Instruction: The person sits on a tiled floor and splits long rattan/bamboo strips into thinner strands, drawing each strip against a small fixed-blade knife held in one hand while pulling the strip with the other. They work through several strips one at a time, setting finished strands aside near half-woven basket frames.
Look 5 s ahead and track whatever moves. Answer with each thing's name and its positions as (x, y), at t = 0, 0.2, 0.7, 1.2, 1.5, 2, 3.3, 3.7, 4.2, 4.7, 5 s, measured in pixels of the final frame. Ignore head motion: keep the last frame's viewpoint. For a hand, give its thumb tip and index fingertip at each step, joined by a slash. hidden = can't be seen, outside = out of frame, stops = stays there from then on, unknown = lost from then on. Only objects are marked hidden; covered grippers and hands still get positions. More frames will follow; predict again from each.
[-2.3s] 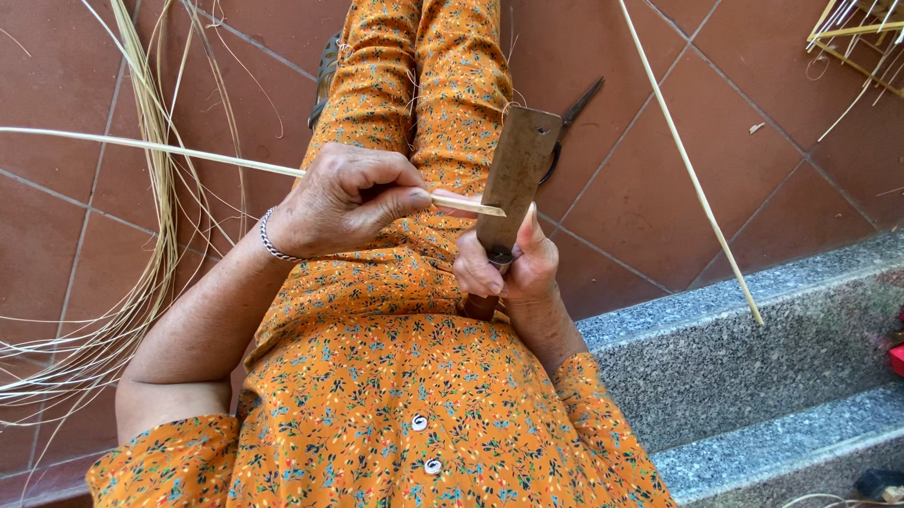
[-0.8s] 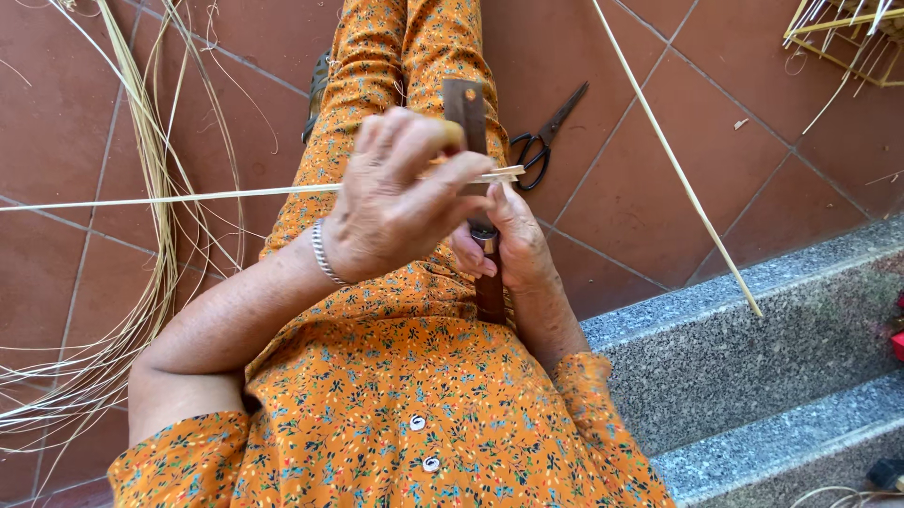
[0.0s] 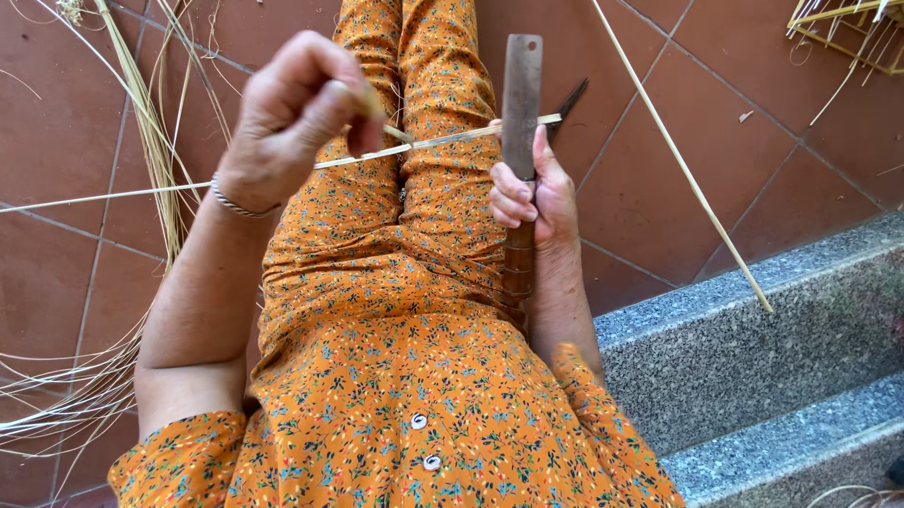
flat-bladed knife with wooden handle: (520, 167) (543, 158) (582, 155) (472, 186) (473, 179) (520, 156) (452, 170) (483, 153) (482, 166) (485, 164) (475, 173)
long pale rattan strip: (304, 168) (320, 156) (343, 164) (422, 149) (327, 161) (372, 147) (422, 124) (436, 115) (447, 132) (467, 127) (514, 110)
left hand: (350, 89)/(347, 98) (223, 57)/(236, 77) (191, 45)/(216, 71) (463, 80)/(471, 28) (515, 146)/(509, 125) (379, 50)/(388, 64) outside (417, 112)/(408, 110) (436, 129)/(418, 133) (459, 121)/(443, 91) (505, 119)/(499, 107)
right hand: (548, 130)/(497, 126) (574, 125)/(526, 122) (624, 135)/(565, 101) (499, 144)/(448, 137) (491, 141)/(459, 171) (548, 118)/(493, 118) (469, 120)/(433, 138) (509, 118)/(454, 111) (506, 131)/(445, 125) (505, 127)/(464, 134) (492, 128)/(458, 149)

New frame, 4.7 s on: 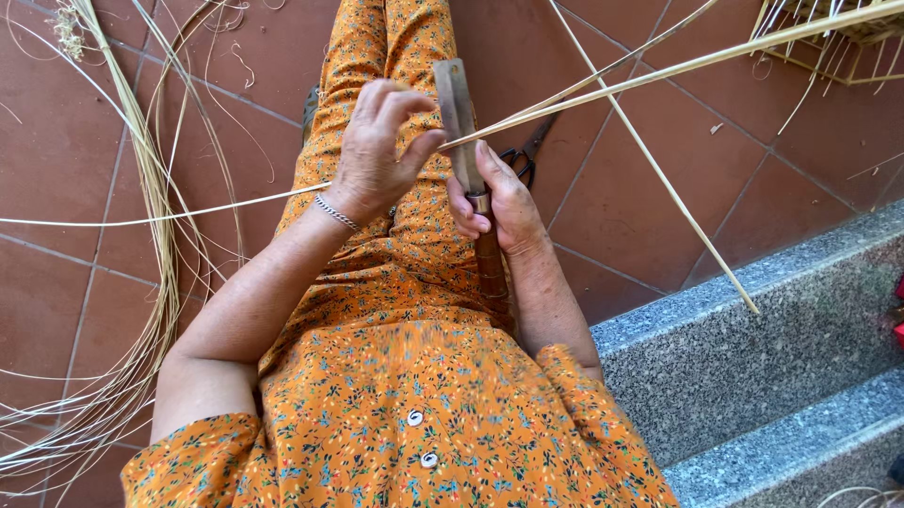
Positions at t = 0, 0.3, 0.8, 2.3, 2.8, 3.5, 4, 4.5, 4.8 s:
flat-bladed knife with wooden handle: (470, 178) (461, 187) (509, 162) (435, 157) (468, 158) (467, 170) (465, 176) (465, 164) (476, 163)
long pale rattan strip: (452, 144) (495, 126) (399, 140) (421, 104) (430, 117) (440, 138) (493, 108) (426, 132) (408, 136)
left hand: (444, 138)/(427, 111) (487, 134)/(481, 124) (276, 36)/(294, 55) outside (412, 119)/(403, 123) (427, 141)/(416, 151) (489, 112)/(478, 105) (393, 85)/(393, 97) (295, 93)/(311, 103)
right hand: (488, 142)/(450, 151) (476, 144)/(445, 165) (531, 128)/(483, 125) (444, 107)/(398, 102) (484, 118)/(432, 111) (484, 137)/(439, 134) (471, 135)/(445, 146) (483, 128)/(445, 136) (493, 125)/(451, 125)

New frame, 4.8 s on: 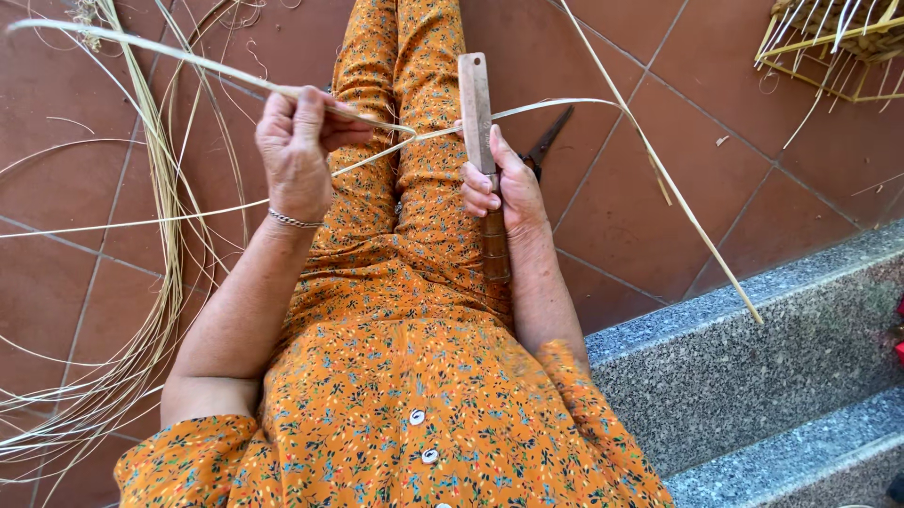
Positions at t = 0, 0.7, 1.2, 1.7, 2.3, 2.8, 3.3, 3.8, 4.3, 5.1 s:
flat-bladed knife with wooden handle: (483, 167) (528, 161) (585, 151) (611, 140) (413, 155) (424, 175) (482, 144) (545, 141) (586, 140) (614, 141)
long pale rattan strip: (417, 137) (378, 124) (388, 109) (392, 110) (405, 117) (420, 116) (405, 114) (415, 97) (441, 97) (434, 89)
left hand: (308, 90)/(323, 101) (92, 65)/(129, 84) outside/(18, 57) outside (15, 37)/(69, 41) (406, 92)/(386, 97) (284, 70)/(284, 78) (194, 45)/(191, 54) (173, 52)/(168, 60) (35, 17)/(28, 30)
right hand: (502, 129)/(460, 128) (550, 124)/(508, 117) (613, 108)/(573, 102) (651, 111)/(606, 83) (421, 109)/(383, 114) (420, 125)/(407, 134) (500, 105)/(461, 107) (569, 98)/(529, 97) (612, 93)/(572, 95) (644, 88)/(603, 88)

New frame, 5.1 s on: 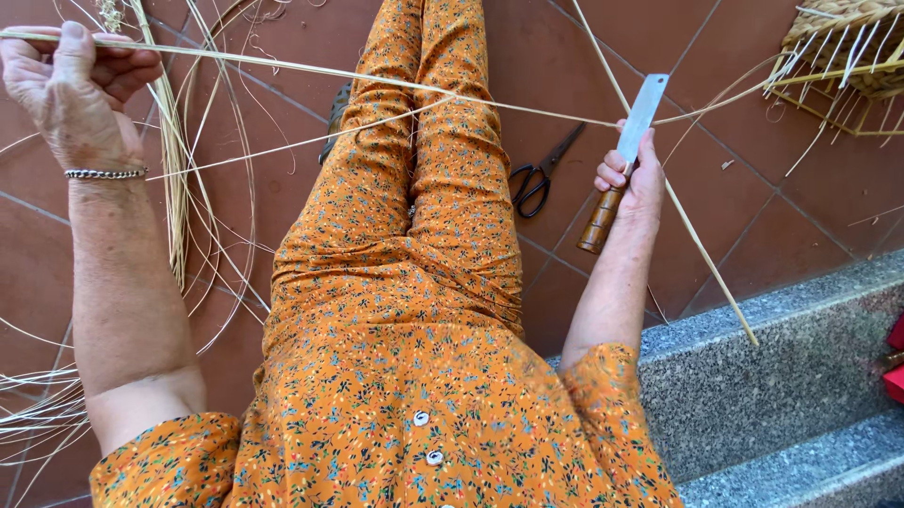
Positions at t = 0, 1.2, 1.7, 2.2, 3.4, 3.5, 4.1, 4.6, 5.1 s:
flat-bladed knife with wooden handle: (624, 158) (582, 151) (434, 120) (433, 126) (450, 189) (450, 189) (454, 189) (448, 193) (441, 197)
long pale rattan strip: (455, 96) hidden (414, 72) (409, 83) (438, 143) (438, 144) (443, 145) (443, 152) (440, 153)
right hand: (657, 109)/(617, 106) (622, 122)/(561, 106) (437, 56)/(400, 65) (436, 73)/(398, 81) (464, 154)/(420, 151) (463, 155)/(420, 153) (467, 156)/(419, 158) (461, 162)/(416, 174) (454, 162)/(421, 176)

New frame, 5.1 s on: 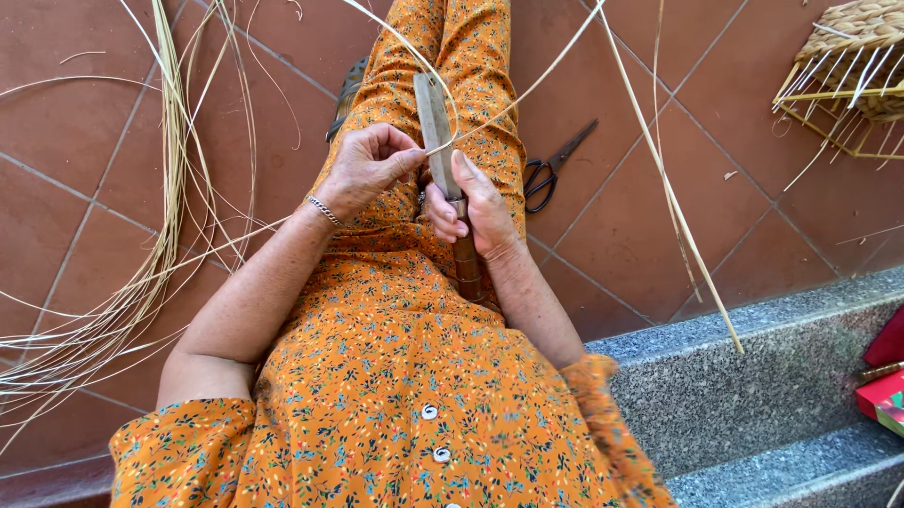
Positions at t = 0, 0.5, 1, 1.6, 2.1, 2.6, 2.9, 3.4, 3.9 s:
long pale rattan strip: (452, 141) (463, 141) (465, 135) (469, 134) (468, 135) (467, 131) (471, 125) stops
left hand: (427, 148)/(421, 154) (428, 149)/(414, 165) (430, 149)/(421, 161) (422, 154)/(407, 170) (401, 154)/(388, 167) (408, 153)/(393, 168) (422, 147)/(408, 162) (403, 148)/(388, 165) (381, 154)/(365, 167)
right hand: (466, 152)/(431, 163) (469, 144)/(416, 159) (457, 150)/(425, 162) (461, 142)/(409, 162) (469, 143)/(416, 148) (457, 146)/(404, 154) (450, 145)/(417, 169) (455, 143)/(406, 154) (472, 136)/(421, 134)

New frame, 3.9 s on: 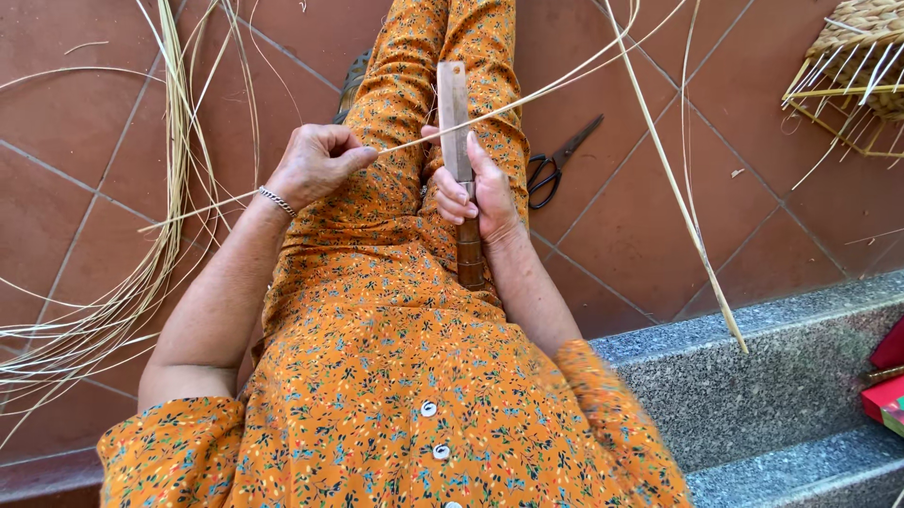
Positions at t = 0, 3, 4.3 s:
flat-bladed knife with wooden handle: (460, 174) (391, 192) (526, 118)
long pale rattan strip: (477, 120) hidden (362, 195)
right hand: (476, 130)/(424, 127) (389, 168)/(350, 167) (555, 91)/(506, 63)

